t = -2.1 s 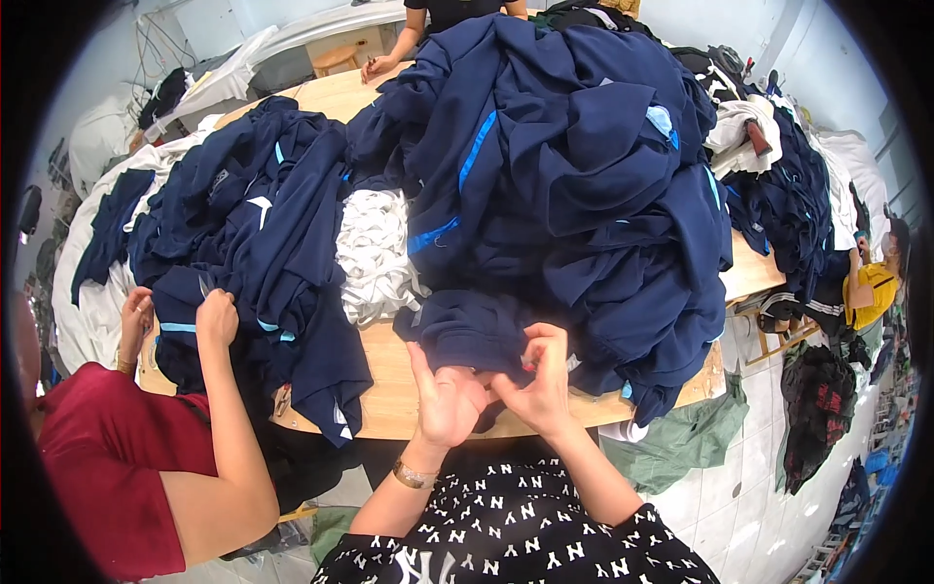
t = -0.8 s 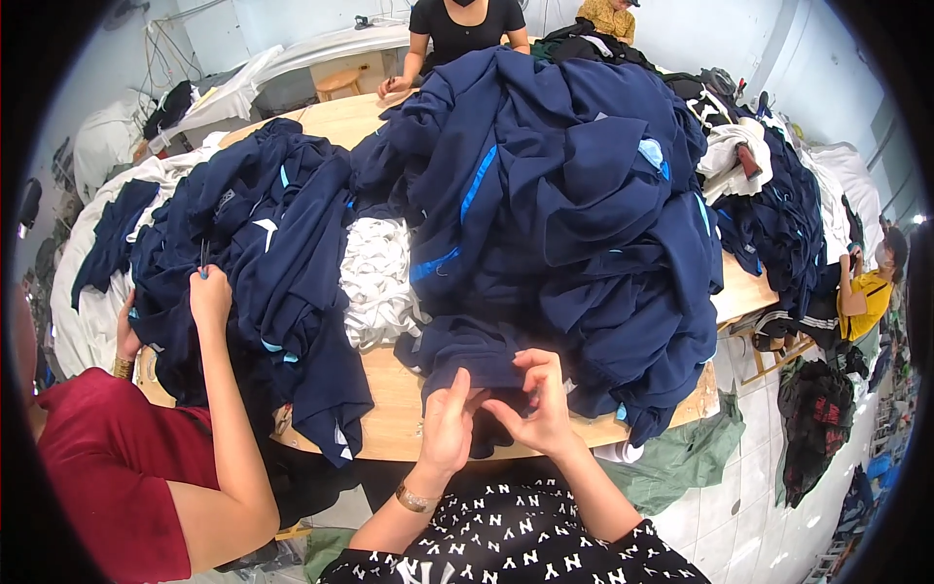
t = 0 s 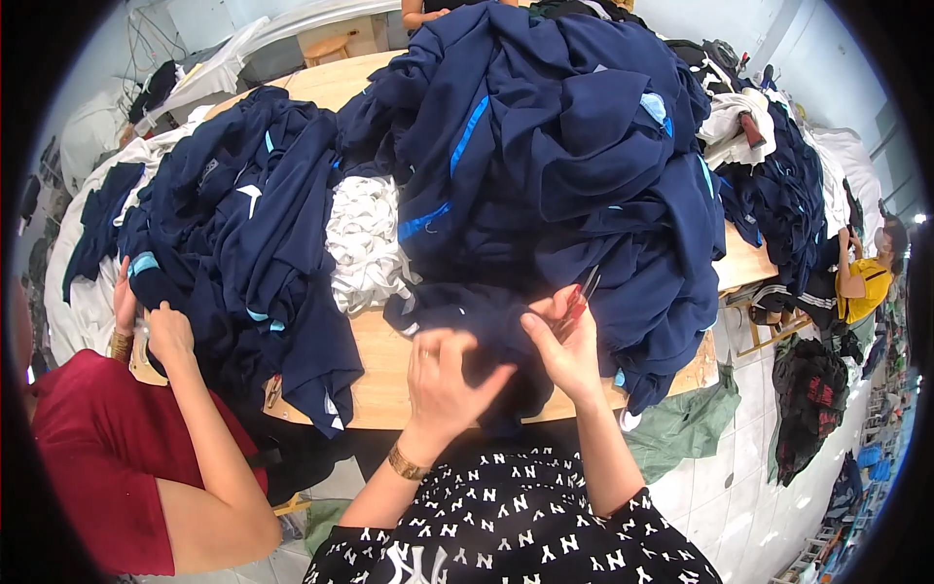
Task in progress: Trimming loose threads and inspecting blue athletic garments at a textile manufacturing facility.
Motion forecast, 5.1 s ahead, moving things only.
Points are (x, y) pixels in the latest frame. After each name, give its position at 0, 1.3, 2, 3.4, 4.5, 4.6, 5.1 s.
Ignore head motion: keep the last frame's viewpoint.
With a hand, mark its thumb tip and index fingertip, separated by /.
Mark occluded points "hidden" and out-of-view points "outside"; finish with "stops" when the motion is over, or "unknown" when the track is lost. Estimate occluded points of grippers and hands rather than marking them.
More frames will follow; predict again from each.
navy blue athletic garment: (479, 330) (454, 352) (441, 343) (447, 342) stops
red thread snips: (579, 299) (599, 326) (541, 334) (491, 390) (465, 395) stops
left hand: (495, 363)/(466, 339) (362, 369)/(387, 351) (401, 377)/(423, 361) (437, 397)/(433, 388) (440, 406)/(432, 401) stops
right hand: (526, 318)/(555, 311) (548, 335)/(569, 331) (492, 343)/(516, 349) (468, 406)/(492, 388) (458, 409)/(488, 404) stops

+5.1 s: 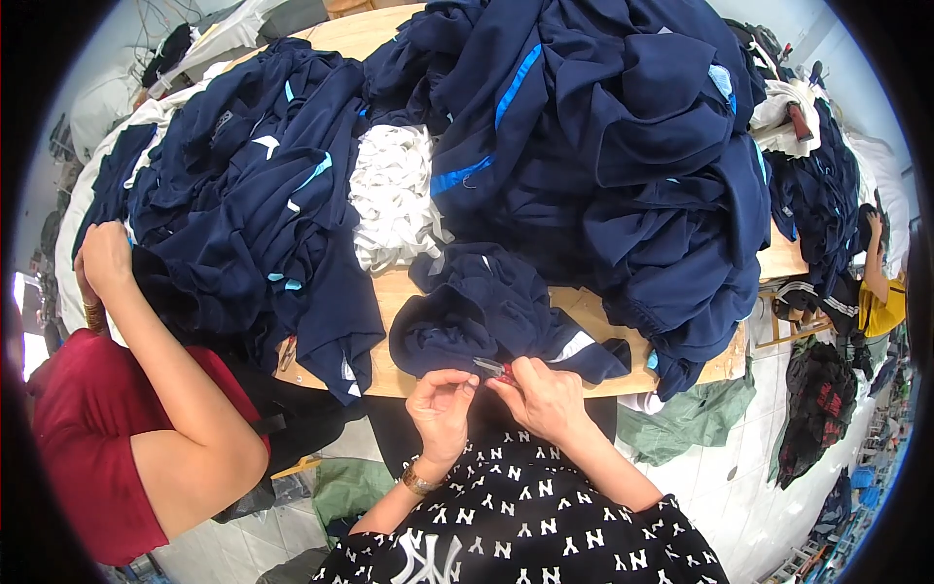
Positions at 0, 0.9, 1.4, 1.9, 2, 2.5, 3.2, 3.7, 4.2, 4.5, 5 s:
red thread snips: (499, 369) (488, 370) (493, 368) (495, 363) (510, 350) (490, 406) (492, 371) (493, 344) (493, 366) (479, 372) (475, 368)
left hand: (472, 382)/(463, 376) (476, 387)/(468, 380) (481, 390)/(475, 384) (484, 388)/(479, 384) (480, 384)/(469, 378) (452, 381)/(445, 340) (451, 366)/(459, 347) (478, 373)/(472, 355) (420, 360)/(431, 352) (422, 367)/(433, 356) (435, 382)/(441, 376)
right hand: (490, 383)/(521, 382) (486, 385)/(512, 379) (491, 382)/(515, 374) (494, 375)/(515, 368) (502, 364)/(521, 362) (488, 403)/(469, 387) (482, 370)/(477, 355) (476, 370)/(474, 360) (486, 382)/(513, 380) (475, 388)/(504, 384) (470, 385)/(499, 380)

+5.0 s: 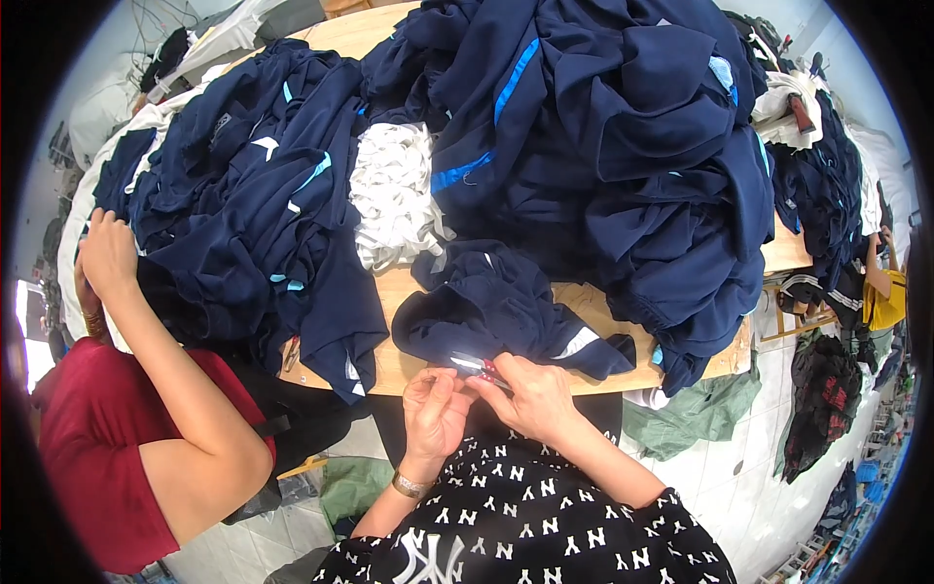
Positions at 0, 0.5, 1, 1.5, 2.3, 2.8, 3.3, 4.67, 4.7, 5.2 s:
red thread snips: (479, 366) (487, 370) (481, 368) (486, 364) (486, 367) (499, 380) (536, 373) (523, 376) (526, 377) (520, 340)
left hand: (439, 381)/(445, 374) (422, 366)/(432, 359) (433, 373)/(439, 366) (433, 374)/(439, 369) (426, 380)/(438, 375) (457, 356)/(466, 339) (464, 331)/(466, 312) (478, 328)/(473, 308) (476, 326)/(472, 306) (461, 320)/(467, 305)
right hand: (474, 383)/(503, 378) (482, 386)/(512, 380) (475, 388)/(507, 381) (481, 380)/(510, 380) (483, 380)/(512, 377) (495, 372)/(487, 348) (512, 354)/(509, 338) (507, 351)/(510, 336) (508, 353)/(512, 340) (510, 354)/(532, 353)

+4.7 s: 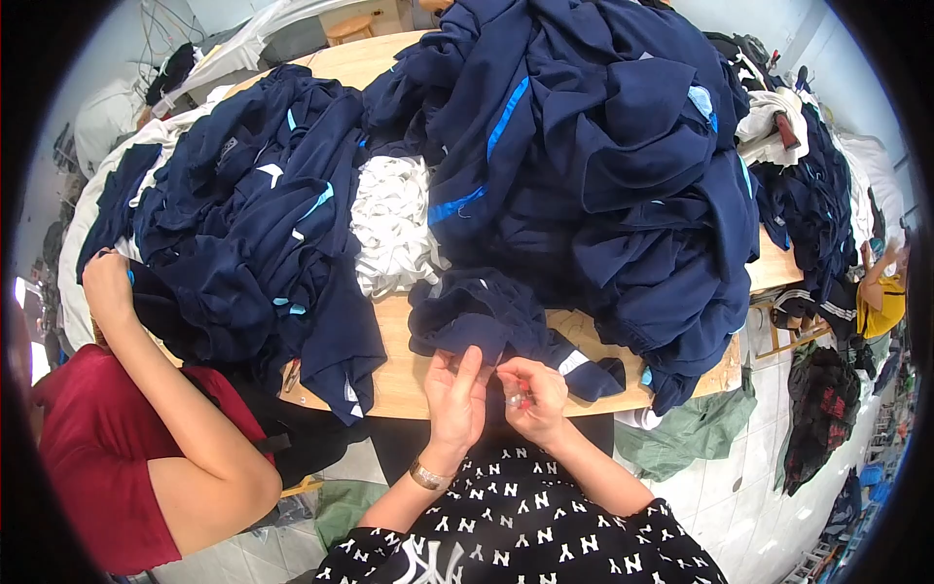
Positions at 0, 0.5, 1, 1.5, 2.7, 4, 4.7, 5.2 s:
red thread snips: (518, 399) (513, 364) (506, 365) (488, 396) (505, 369) (539, 349) (526, 342) (573, 334)
left hand: (471, 350)/(467, 332) (456, 345)/(463, 330) (464, 352)/(463, 339) (454, 345)/(463, 335) (445, 342)/(459, 329) (467, 350)/(476, 334) (498, 365)/(491, 346) (478, 351)/(484, 340)
right hand: (501, 376)/(505, 363) (503, 377)/(524, 376) (496, 381)/(524, 376) (486, 379)/(490, 360) (491, 385)/(523, 382) (512, 350)/(518, 335) (511, 354)/(514, 351) (527, 352)/(550, 357)

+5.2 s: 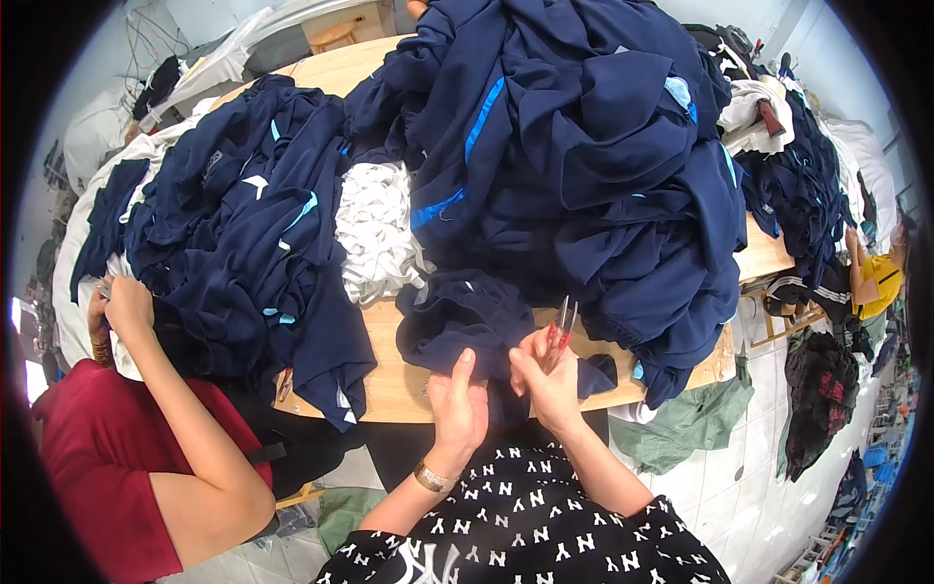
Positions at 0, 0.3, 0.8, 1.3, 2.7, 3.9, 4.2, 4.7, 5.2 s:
red thread snips: (559, 331) (548, 332) (557, 329) hidden (504, 364) (528, 330) (529, 335) (551, 338) (536, 338)
left hand: (464, 353)/(470, 342) (480, 361)/(477, 352) (478, 357)/(477, 348) (485, 360)/(485, 352) (464, 352)/(466, 348) stops
right hand: (513, 351)/(536, 355) (502, 355)/(527, 356) (507, 353)/(532, 351) (505, 354)/(523, 351) (496, 380)/(523, 375) (502, 349)/(515, 341) (498, 356)/(519, 348) (523, 350)/(538, 353) (510, 354)/(529, 351)

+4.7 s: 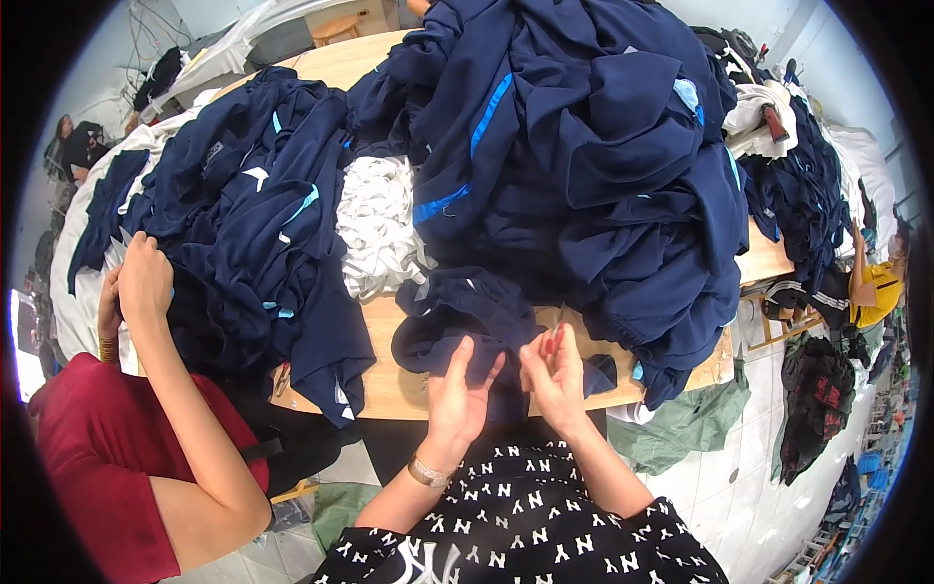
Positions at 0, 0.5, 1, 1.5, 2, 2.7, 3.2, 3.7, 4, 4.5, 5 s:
red thread snips: (553, 337) (538, 337) (514, 360) (511, 362) (510, 365) (518, 353) (494, 388) (516, 351) (512, 351) (528, 341) (533, 338)
left hand: (465, 342)/(469, 333) (463, 342)/(466, 334) (458, 341)/(461, 331) (458, 340)/(464, 336) (466, 345)/(463, 335) (460, 340)/(467, 337) (444, 337)/(468, 337) (470, 353)/(469, 342) stops
right hand: (525, 348)/(540, 351) (512, 352)/(531, 350) (505, 372)/(532, 370) (505, 375)/(533, 373) (504, 376)/(533, 375) (512, 366)/(537, 363) (491, 375)/(486, 363) (496, 358)/(500, 336) (497, 356)/(499, 338) (506, 346)/(508, 339) (509, 343)/(522, 339)

